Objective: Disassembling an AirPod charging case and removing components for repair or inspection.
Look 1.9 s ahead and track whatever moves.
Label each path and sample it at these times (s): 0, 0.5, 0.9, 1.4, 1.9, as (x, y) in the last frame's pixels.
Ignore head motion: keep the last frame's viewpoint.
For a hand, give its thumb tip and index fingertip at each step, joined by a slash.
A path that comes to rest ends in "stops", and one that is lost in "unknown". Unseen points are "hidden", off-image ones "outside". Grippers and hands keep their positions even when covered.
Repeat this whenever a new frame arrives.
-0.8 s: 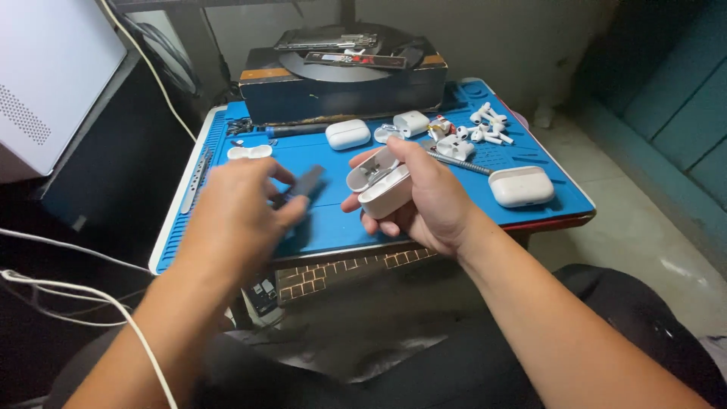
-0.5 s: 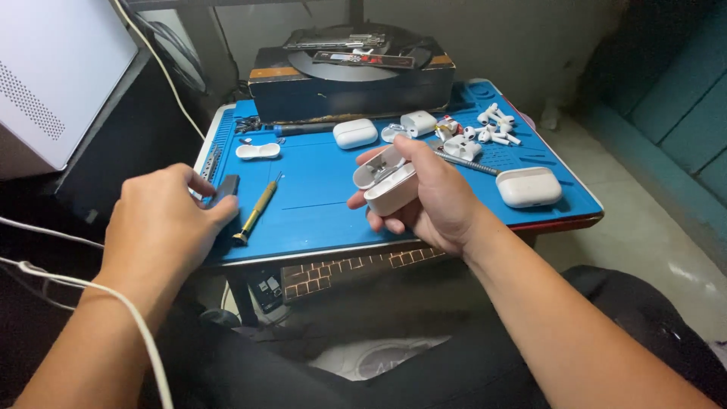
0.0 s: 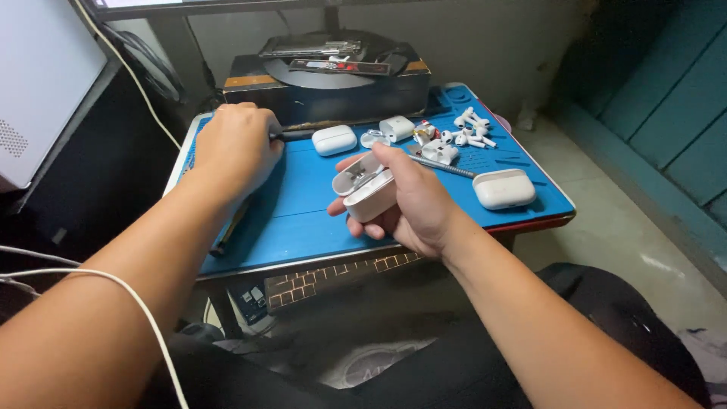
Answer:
dark-handled precision screwdriver: (289, 135) (291, 136) (238, 119) (264, 178) (284, 163)
left hand: (270, 143)/(271, 131) (268, 142)/(270, 134) (220, 142)/(213, 141) (261, 194)/(265, 202) (307, 179)/(308, 191)
right hand: (375, 143)/(336, 167) (376, 143)/(335, 167) (376, 140)/(338, 166) (374, 143)/(334, 176) (362, 152)/(332, 165)

